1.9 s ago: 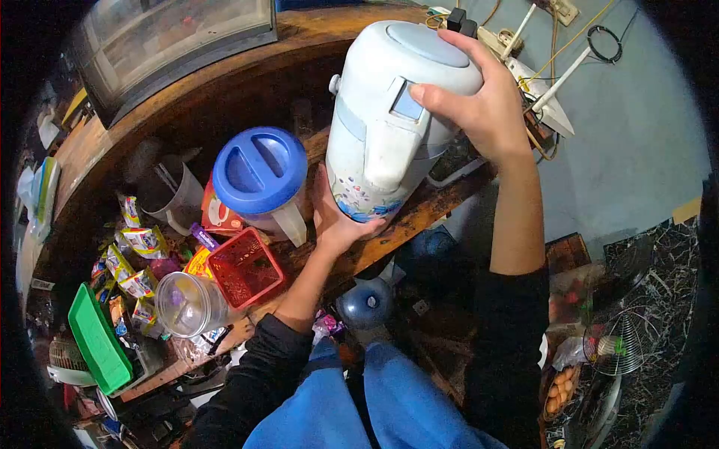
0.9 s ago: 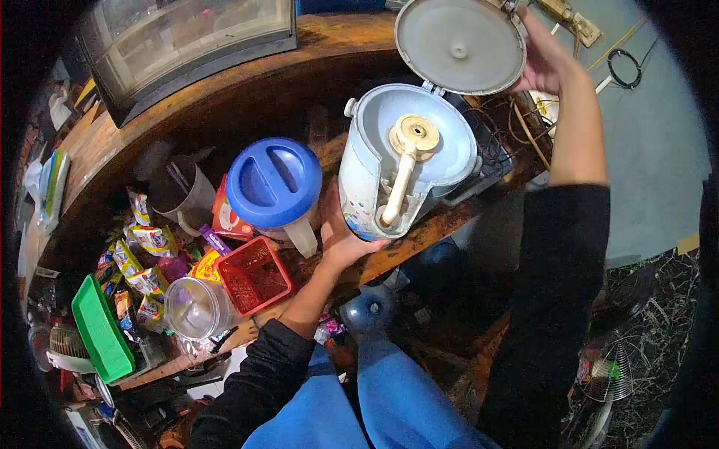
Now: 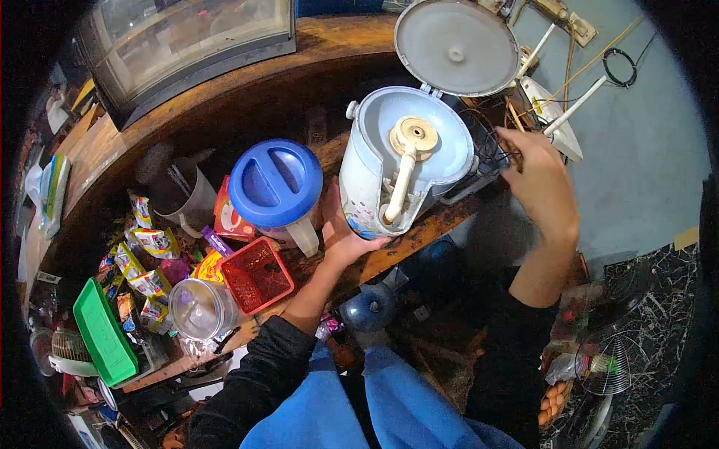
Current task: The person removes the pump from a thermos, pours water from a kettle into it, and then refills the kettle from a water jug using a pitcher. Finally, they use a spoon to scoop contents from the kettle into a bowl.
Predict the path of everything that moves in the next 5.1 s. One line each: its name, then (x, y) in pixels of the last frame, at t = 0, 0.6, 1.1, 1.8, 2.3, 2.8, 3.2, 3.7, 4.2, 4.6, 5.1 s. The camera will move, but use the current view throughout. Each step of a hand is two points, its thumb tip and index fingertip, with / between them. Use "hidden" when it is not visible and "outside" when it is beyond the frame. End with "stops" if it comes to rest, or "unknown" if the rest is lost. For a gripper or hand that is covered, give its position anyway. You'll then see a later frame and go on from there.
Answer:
white floral thermos with hinged lid: (400, 162) (397, 162) (401, 162) (400, 161) (399, 161) (400, 162) (393, 161) (406, 153) (403, 161) (403, 161) (416, 156)
cream thermos pump with metal tube: (412, 140) (412, 140) (412, 140) (412, 140) (412, 140) (412, 140) (427, 129) (607, 242) (417, 308) (352, 289) (352, 289)
left hand: (379, 236)/(354, 207) (387, 236)/(339, 187) (383, 236)/(346, 195) (380, 241)/(346, 196) (378, 240)/(339, 191) (384, 240)/(341, 191) (383, 238)/(339, 188) (393, 229)/(342, 173) (333, 294)/(321, 275) (366, 299)/(352, 275) (417, 223)/(355, 168)
right hand: (511, 153)/(512, 138) (455, 171)/(449, 159) (465, 223)/(469, 205) (463, 228)/(466, 212) (496, 159)/(502, 156) (485, 136)/(496, 125) (429, 125)/(473, 86) (623, 247)/(636, 237) (425, 304)/(446, 300) (391, 247)/(409, 241) (473, 158)/(451, 141)

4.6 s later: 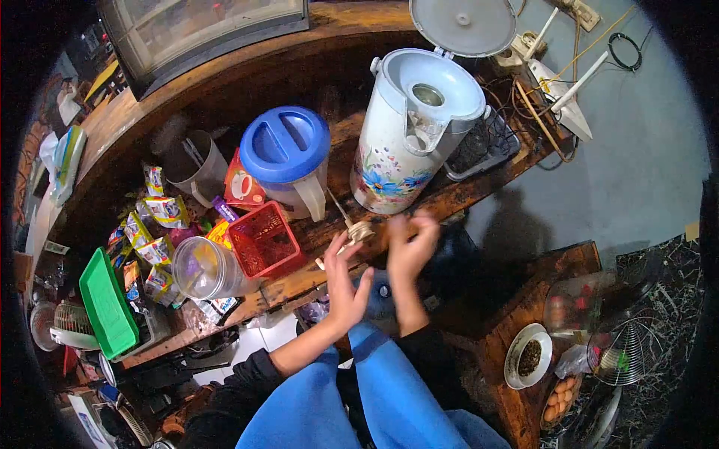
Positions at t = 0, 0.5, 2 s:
white floral thermos with hinged lid: (412, 132) (424, 127) outside
left hand: (372, 267)/(358, 241) (425, 191)/(363, 134) outside
right hand: (400, 218)/(418, 212) (480, 128)/(458, 113) outside

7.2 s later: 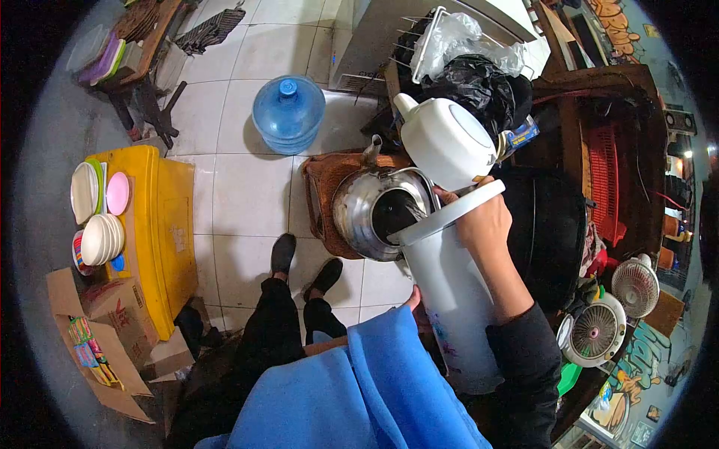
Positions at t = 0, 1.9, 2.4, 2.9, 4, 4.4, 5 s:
white floral thermos with hinged lid: (455, 286) (473, 285) (474, 282) (440, 286) outside outside outside
right hand: (440, 194)/(476, 191) (445, 196)/(474, 186) (456, 198)/(492, 187) (501, 272)/(501, 267) outside outside outside

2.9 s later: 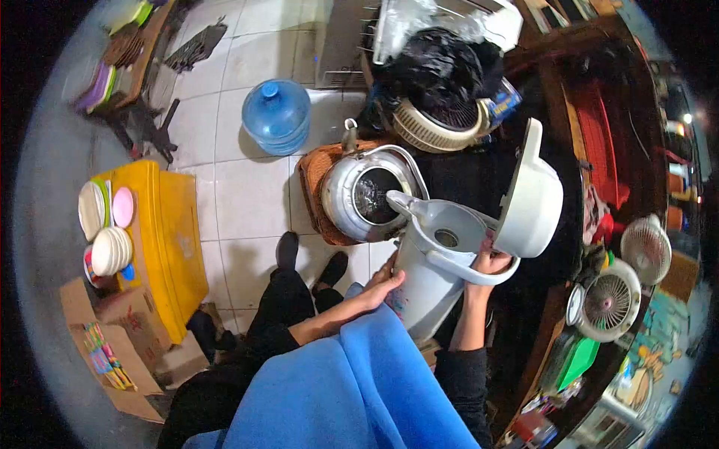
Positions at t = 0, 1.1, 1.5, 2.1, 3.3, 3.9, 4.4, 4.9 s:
white floral thermos with hinged lid: (436, 264) outside outside outside outside stops
clear plastic pitcher with blue lid: hidden (541, 435) (541, 435) (541, 435) (540, 440) outside (482, 424) (441, 297)
left hand: (401, 272)/(397, 252) outside outside outside (512, 448)/(518, 444) outside (454, 431)/(459, 413) (413, 326)/(398, 294)
right hand: (486, 237)/(489, 233) outside outside outside (534, 448)/(535, 444) outside (504, 439)/(495, 442) (471, 300)/(483, 306)

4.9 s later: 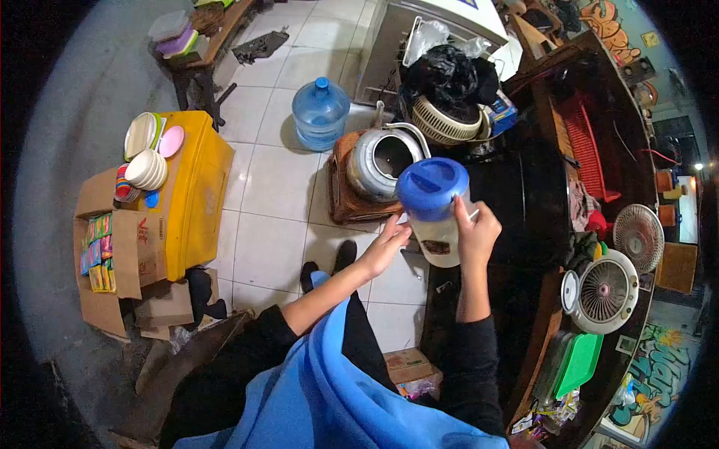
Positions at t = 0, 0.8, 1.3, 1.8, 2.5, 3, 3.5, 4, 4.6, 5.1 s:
clear plastic pitcher with blue lid: (435, 209) (420, 166) (431, 164) (435, 148) (439, 149) (450, 190) (425, 218) (469, 268) (529, 362) (533, 346)
left hand: (409, 231)/(399, 215) (419, 198)/(405, 184) (433, 208)/(418, 192) (441, 210)/(426, 189) (433, 204)/(422, 181) (424, 211)/(414, 190) (421, 217)/(400, 196) (453, 259)/(456, 250) (526, 366)/(522, 352) (529, 359)/(524, 337)
right hand: (458, 198)/(471, 217) (411, 128)/(431, 141) (418, 128)/(440, 141) (421, 118)/(448, 128) (434, 121)/(457, 135) (476, 194)/(469, 204) (410, 251)/(408, 250) (457, 350)/(467, 349) (546, 411)/(548, 410) (559, 382)/(561, 379)

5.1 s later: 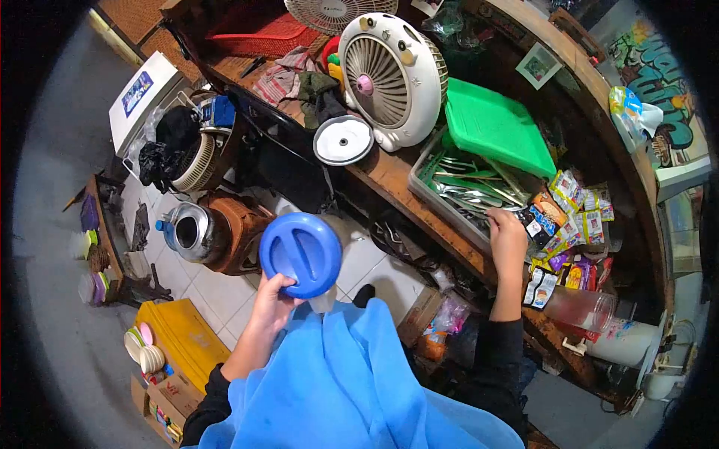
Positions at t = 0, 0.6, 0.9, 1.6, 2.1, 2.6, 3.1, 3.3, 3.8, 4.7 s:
clear plastic pitcher with blue lid: (301, 257) (297, 254) (246, 288) (169, 283) (177, 284) (180, 286) (180, 288) (182, 289) (174, 284) (178, 276)
metal spoon: hidden (501, 202) (369, 200) (170, 226) (185, 220) (194, 226) (198, 230) (200, 232) (194, 240) (188, 225)
left hand: (292, 279)/(288, 257) (281, 281)/(280, 262) (234, 318)/(244, 306) (167, 302)/(162, 292) (170, 300)/(176, 296) (175, 306)/(175, 298) (175, 305)/(177, 300) (177, 308)/(178, 302) (166, 298)/(172, 297) (171, 294)/(168, 285)
right hand: (494, 218)/(494, 210) (516, 217)/(520, 216) (396, 224)/(394, 215) (175, 223)/(176, 221) (187, 221)/(189, 220) (195, 224)/(197, 223) (197, 226)/(200, 224) (198, 225)/(201, 224) (195, 228)/(195, 229) (194, 217)/(196, 215)

